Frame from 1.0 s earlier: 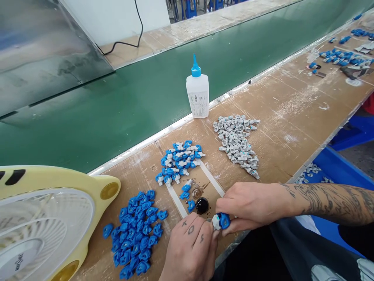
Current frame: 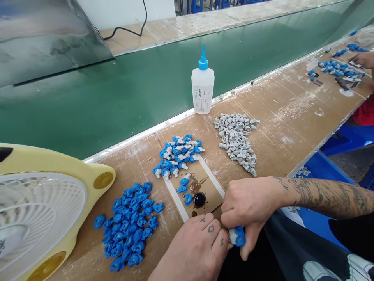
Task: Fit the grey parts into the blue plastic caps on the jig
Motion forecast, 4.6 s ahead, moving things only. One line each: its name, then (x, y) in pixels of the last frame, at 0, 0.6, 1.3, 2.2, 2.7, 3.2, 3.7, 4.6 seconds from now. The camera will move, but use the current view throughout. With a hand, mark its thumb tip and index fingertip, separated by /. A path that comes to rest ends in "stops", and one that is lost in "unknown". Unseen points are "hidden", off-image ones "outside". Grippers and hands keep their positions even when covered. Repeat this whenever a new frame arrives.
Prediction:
blue plastic cap: (240, 236) (236, 238) (216, 205) (287, 101) hidden hidden hidden hidden
small grey part: (232, 237) (226, 236) (212, 212) (282, 100) hidden hidden hidden hidden
blue plastic cap: hidden hidden hidden hidden hidden hidden (146, 206) (163, 174)
left hand: (223, 234)/(224, 246) (224, 232)/(214, 252) (209, 215)/(214, 213) unknown
right hand: (236, 258)/(236, 224) (222, 254)/(232, 227) (212, 220)/(213, 208) (274, 104)/(274, 105) (281, 104)/(282, 102) (263, 121)/(258, 123) (215, 146)/(215, 150) (213, 175)/(204, 177)

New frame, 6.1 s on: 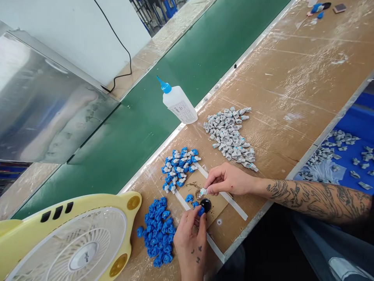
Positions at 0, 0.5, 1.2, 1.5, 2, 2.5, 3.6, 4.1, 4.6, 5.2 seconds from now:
blue plastic cap: (201, 212) (196, 210) (188, 205) (182, 204) (188, 157) hidden hidden hidden hidden hidden
small grey part: (203, 192) (199, 205) (191, 204) (185, 199) (191, 155) hidden hidden hidden hidden hidden
blue plastic cap: hidden hidden hidden hidden hidden (180, 215) (201, 212) (195, 213) (188, 219) (183, 165)
small grey part: hidden hidden hidden hidden hidden hidden (207, 198) (199, 212) (193, 219) (187, 164)
left hand: (203, 213)/(202, 207) (197, 211)/(192, 208) (190, 213)/(184, 204) (175, 221)/(174, 212) (169, 220)/(178, 212) (181, 217)/(177, 209) (204, 216)/(201, 208) (198, 215)/(195, 210) (191, 224)/(191, 217) (167, 216)/(172, 206)
right hand: (205, 194)/(204, 191) (200, 206)/(199, 207) (191, 205)/(187, 204) (185, 199)/(183, 200) (190, 155)/(190, 156) (210, 149)/(212, 151) (207, 199)/(204, 199) (201, 214)/(196, 213) (193, 221)/(190, 220) (184, 167)/(183, 168)

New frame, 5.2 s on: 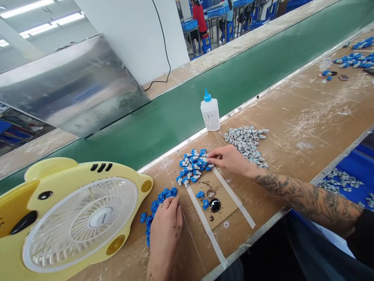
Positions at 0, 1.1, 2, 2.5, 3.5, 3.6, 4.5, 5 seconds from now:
small grey part: hidden hidden (220, 195) (214, 203) hidden hidden hidden hidden
blue plastic cap: hidden hidden hidden hidden (188, 207) (196, 206) (212, 206) (210, 201)
small grey part: hidden hidden hidden hidden hidden hidden (225, 187) (215, 200)
left hand: (177, 204)/(182, 197) (212, 211)/(212, 204) (212, 205)/(206, 205) (214, 204)/(209, 202) (190, 205)/(186, 203) (198, 206)/(193, 203) (213, 209)/(210, 206) (212, 202)/(205, 199)
right hand: (205, 161)/(204, 163) (231, 156)/(227, 161) (220, 196)/(218, 197) (213, 203)/(212, 208) (239, 161)/(239, 163) (237, 161)/(238, 164) (227, 188)/(223, 187) (215, 200)/(209, 201)

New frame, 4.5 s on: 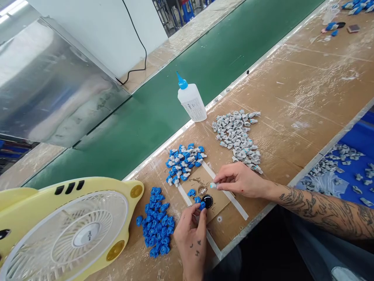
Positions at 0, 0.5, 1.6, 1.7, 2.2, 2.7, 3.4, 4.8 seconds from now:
blue plastic cap: (202, 205) (196, 205) (182, 168) hidden hidden hidden hidden hidden
small grey part: (213, 186) (200, 203) (185, 168) hidden hidden hidden hidden hidden
blue plastic cap: hidden hidden hidden hidden (188, 209) (204, 207) (198, 208) hidden
small grey part: hidden hidden hidden hidden hidden (218, 183) (202, 208) hidden
left hand: (203, 209)/(201, 205) (197, 206)/(193, 201) (163, 209)/(174, 207) (162, 209)/(172, 209) (189, 210)/(189, 199) (203, 209)/(206, 202) (202, 209)/(198, 206) (173, 215)/(177, 208)
right hand: (214, 188)/(211, 186) (200, 204)/(195, 204) (183, 167)/(187, 168) (194, 156)/(198, 157) (219, 148)/(221, 151) (218, 184)/(209, 183) (202, 208)/(199, 211) (213, 138)/(212, 141)

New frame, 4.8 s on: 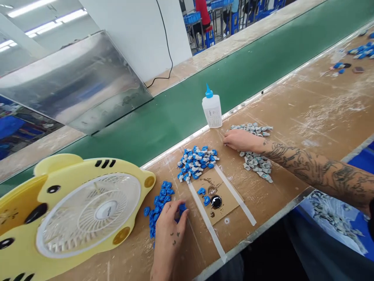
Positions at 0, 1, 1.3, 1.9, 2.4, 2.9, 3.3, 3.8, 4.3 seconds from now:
blue plastic cap: (182, 208) (210, 207) (213, 205) (213, 203) (204, 201) (207, 185) (216, 160) hidden hidden
small grey part: hidden (228, 189) (228, 190) (220, 198) (208, 198) (211, 183) (218, 157) hidden hidden
blue plastic cap: hidden hidden hidden hidden hidden hidden hidden (196, 209) (210, 204)
left hand: (183, 208)/(186, 203) (214, 209)/(209, 204) (214, 207)/(214, 203) (214, 203)/(207, 202) (207, 202)/(202, 201) (199, 201)/(197, 192) (182, 206)/(188, 207) (198, 212)/(194, 204) (212, 205)/(213, 201)
right hand: (227, 143)/(225, 146) (228, 190)/(225, 190) (229, 189)/(225, 191) (222, 198)/(217, 200) (209, 196)/(208, 201) (211, 181)/(211, 184) (219, 157)/(219, 162) (248, 164)/(248, 165) (237, 172)/(238, 174)

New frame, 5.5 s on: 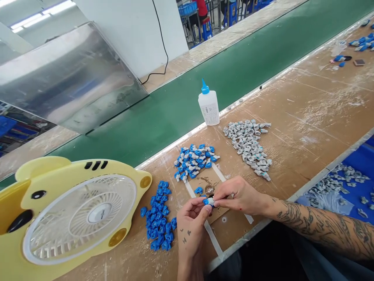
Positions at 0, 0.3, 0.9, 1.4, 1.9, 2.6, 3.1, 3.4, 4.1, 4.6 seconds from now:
blue plastic cap: (206, 201) (203, 184) hidden hidden hidden hidden hidden hidden hidden hidden
small grey part: (212, 201) (207, 182) hidden hidden hidden hidden hidden hidden hidden hidden
blue plastic cap: hidden hidden hidden (192, 214) (203, 208) (211, 202) (208, 202) (207, 202) (208, 157) hidden
small grey part: hidden hidden hidden hidden hidden (226, 184) (217, 195) (213, 201) (210, 155) hidden
left hand: (211, 204)/(207, 201) (196, 204)/(190, 190) (180, 215)/(187, 213) (195, 217)/(194, 210) (202, 210)/(198, 206) (209, 205)/(213, 200) (209, 203)/(203, 200) (211, 203)/(206, 201) (180, 218)/(185, 210) (176, 213)/(182, 213)
right hand: (210, 203)/(212, 207) (209, 182)/(207, 184) (226, 147)/(225, 150) (237, 150)/(239, 153) (233, 167)/(226, 172) (228, 184)/(225, 186) (218, 194)/(216, 197) (212, 199)/(212, 204) (211, 160)/(209, 161) (219, 143)/(216, 144)

